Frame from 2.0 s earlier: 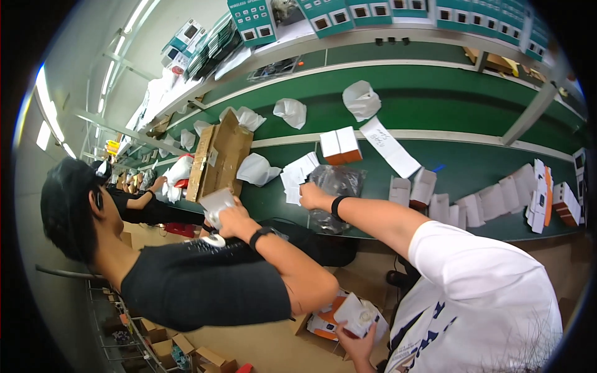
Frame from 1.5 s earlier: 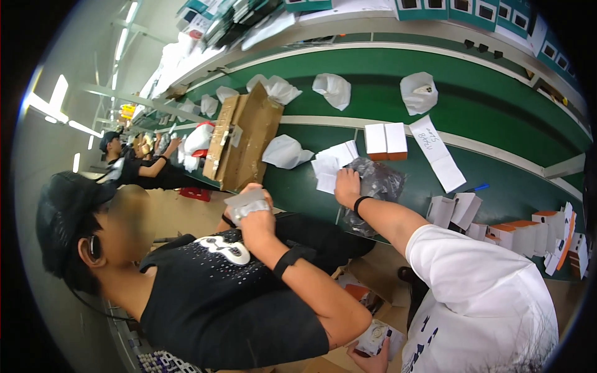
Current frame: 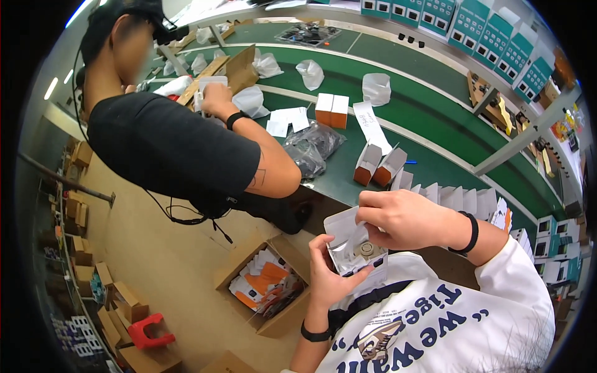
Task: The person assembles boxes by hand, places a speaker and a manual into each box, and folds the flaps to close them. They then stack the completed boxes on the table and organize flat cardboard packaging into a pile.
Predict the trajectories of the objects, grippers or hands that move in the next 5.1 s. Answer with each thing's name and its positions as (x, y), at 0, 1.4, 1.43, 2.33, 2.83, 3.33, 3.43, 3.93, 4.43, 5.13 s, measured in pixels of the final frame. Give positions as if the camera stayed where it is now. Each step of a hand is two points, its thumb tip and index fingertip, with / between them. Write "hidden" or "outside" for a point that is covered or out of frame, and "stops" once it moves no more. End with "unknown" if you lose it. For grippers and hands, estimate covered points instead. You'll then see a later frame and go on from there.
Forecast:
white and orange product box: (355, 246) (359, 235) (360, 235) (356, 235) (356, 230) (349, 227) (350, 231) (358, 261) (364, 263) (367, 259)
cream speaker in white wrapping: (358, 253) (364, 239) (365, 239) (362, 240) (362, 235) (351, 237) (350, 242) (365, 260) (367, 266) (368, 264)
folded white paper manual: (359, 231) (354, 223) (354, 223) (352, 217) (351, 209) (342, 210) (339, 215) (351, 241) (357, 244) (361, 237)
left hand: (371, 266)/(332, 236) (375, 253)/(337, 225) (376, 253)/(338, 224) (376, 248)/(340, 222) (374, 248)/(336, 220) (359, 259)/(328, 209) (349, 270)/(333, 208) (355, 284)/(365, 215) (357, 289)/(366, 216) (360, 290)/(366, 215)
right hand: (372, 230)/(367, 221) (371, 230)/(364, 223) (371, 230)/(362, 223) (363, 218)/(318, 185) (364, 209)/(339, 186) (384, 246)/(365, 223) (389, 253)/(367, 226) (392, 256)/(379, 250) (399, 256)/(381, 253) (397, 256)/(380, 251)

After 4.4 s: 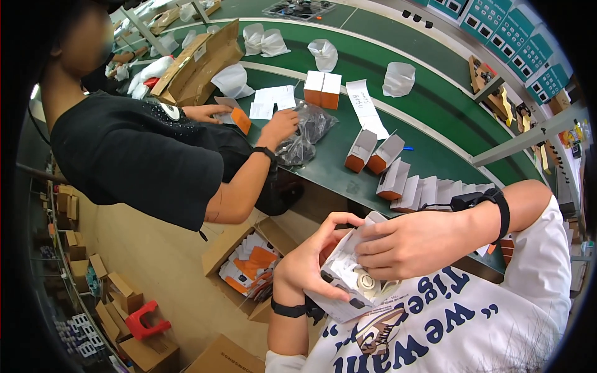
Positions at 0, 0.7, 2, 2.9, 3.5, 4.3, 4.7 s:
white and orange product box: (356, 274) (359, 271) (356, 243) (356, 214) (360, 213) (352, 219) (369, 217)
cream speaker in white wrapping: (359, 277) (361, 276) (360, 251) (363, 223) (364, 225) (360, 225) (371, 229)
folded white paper manual: (349, 256) (351, 251) (349, 225) (359, 195) (360, 205) (405, 224) (375, 207)
left hand: (348, 302)/(360, 220) (351, 303)/(360, 220) (357, 282)/(339, 202) (380, 246)/(335, 199) (381, 241)/(346, 207) (375, 246)/(328, 224) (385, 251)/(335, 194)
right hand: (395, 266)/(375, 262) (392, 267)/(374, 259) (388, 238)/(362, 232) (381, 231)/(367, 218) (365, 221)/(355, 209) (405, 232)/(396, 220) (395, 219)/(387, 209)

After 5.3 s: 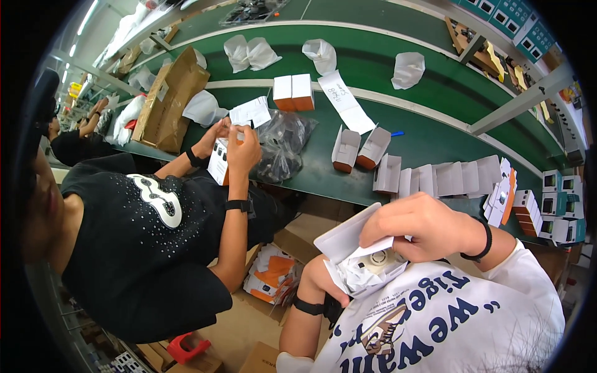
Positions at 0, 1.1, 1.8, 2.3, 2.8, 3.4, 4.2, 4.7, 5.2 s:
white and orange product box: (362, 256) (355, 263) (349, 255) (347, 256) (341, 265) (333, 270) (298, 275) (293, 259) (300, 270)
cream speaker in white wrapping: (368, 264) (353, 279) (351, 272) (352, 274) (350, 271) (332, 270) (299, 274) (299, 260) (305, 273)
folded white paper manual: (371, 248) (355, 263) (349, 258) (347, 258) (339, 255) hidden hidden hidden hidden
left hand: (348, 314)/(379, 243) (355, 304)/(377, 289) (349, 302)/(365, 289) (356, 312)/(355, 223) (348, 307)/(351, 234) (330, 300)/(330, 245) (299, 291)/(264, 272) (311, 276)/(259, 264) (316, 289)/(263, 277)
right hand: (387, 252)/(379, 245) (379, 255)/(375, 248) (372, 255)/(370, 251) (370, 253)/(365, 250) (350, 254)/(313, 245) (330, 247)/(276, 223) (267, 157)/(267, 156) (283, 159)/(282, 157) (282, 175)/(282, 167)

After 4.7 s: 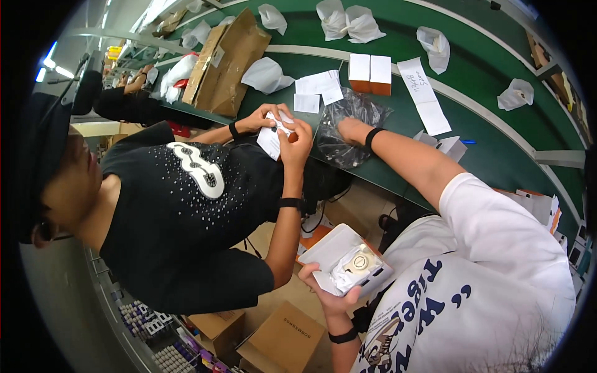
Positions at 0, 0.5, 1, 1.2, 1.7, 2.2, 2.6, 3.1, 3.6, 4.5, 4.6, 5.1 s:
white and orange product box: (348, 264) (350, 269) (351, 269) (350, 269) (353, 272) (365, 278) (393, 286) (461, 281) (484, 289) (482, 304) (480, 304) (477, 306)
cream speaker in white wrapping: (354, 267) (354, 275) (355, 274) (355, 274) (357, 277) (369, 281) (396, 287) (458, 297) (486, 294) hidden hidden hidden
coiled black cable: hidden hidden hidden hidden hidden (408, 172) (408, 203) (465, 293) (484, 285) hidden hidden hidden
left hand: (361, 285)/(314, 261) (360, 292)/(314, 270) (361, 293)/(315, 270) (360, 293)/(317, 269) (359, 293)/(321, 270) (364, 298)/(334, 268) (391, 303)/(364, 273) (459, 307)/(450, 272) (479, 308)/(469, 278) (480, 303)/(483, 291) (477, 301)/(481, 292) (473, 298)/(478, 291)
right hand: (349, 136)/(348, 132) (347, 153)/(347, 144) (347, 140)/(346, 132) (349, 138)/(349, 131) (355, 149)/(352, 146) (405, 161)/(402, 160) (407, 194)/(407, 189) (472, 303)/(475, 297) (507, 306)/(510, 278) (492, 302)/(494, 294) (488, 304)/(492, 297) (490, 301)/(490, 297)

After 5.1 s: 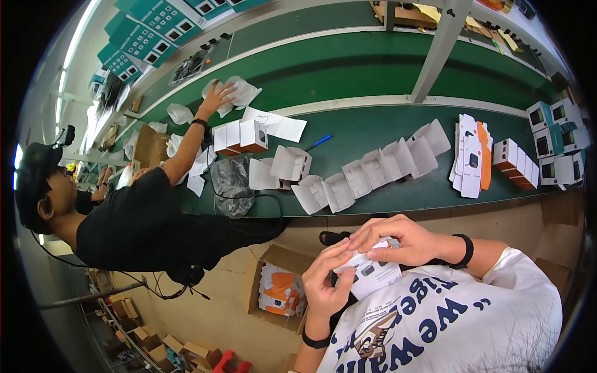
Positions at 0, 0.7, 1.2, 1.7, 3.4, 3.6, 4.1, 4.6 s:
white and orange product box: (369, 269) (381, 254) (507, 172) (505, 153) (509, 157) stops
white and orange product box: (264, 174) (264, 174) (264, 174) (264, 174) (275, 280) (272, 295) (262, 285) (250, 252)
speaker in white foam bag: hidden hidden hidden hidden (208, 135) (208, 135) (200, 144) (156, 182)
left hand: (352, 264)/(349, 255) (365, 261)/(362, 253) (340, 225)/(335, 211) (357, 237)/(362, 228) (263, 297)/(238, 278) (262, 304)/(239, 297) (254, 290)/(233, 283) (229, 263)/(206, 249)
right hand: (370, 258)/(365, 254) (388, 261)/(382, 248) (502, 181)/(513, 185) (494, 158)/(501, 163) (208, 153)/(217, 138) (214, 143)/(215, 129) (212, 146)/(206, 137) (168, 197)/(168, 169)

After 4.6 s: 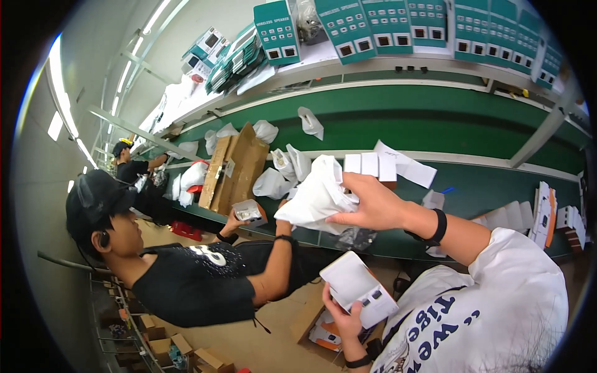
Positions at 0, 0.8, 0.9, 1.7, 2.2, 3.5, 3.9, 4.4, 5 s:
white and orange product box: (359, 289) (362, 297) (366, 300) (404, 303) (401, 309) (400, 322) (402, 323) (403, 324) (396, 308)
speaker in white foam bag: (317, 198) (382, 314) (381, 309) (391, 308) (385, 319) (377, 318) (380, 315) (384, 316) (389, 326)
left hand: (358, 301)/(327, 282) (379, 316)/(351, 321) (382, 318)/(356, 322) (403, 316)/(373, 301) (399, 323)/(370, 309) (381, 333)/(355, 305) (386, 333)/(356, 304) (388, 335)/(354, 306) (399, 329)/(369, 309)
right hand: (331, 221)/(332, 186) (373, 299)/(364, 288) (372, 292)/(373, 282) (401, 316)/(382, 294) (400, 319)/(384, 307) (406, 318)/(403, 301) (414, 315)/(412, 305) (418, 318)/(413, 301) (403, 332)/(401, 321)

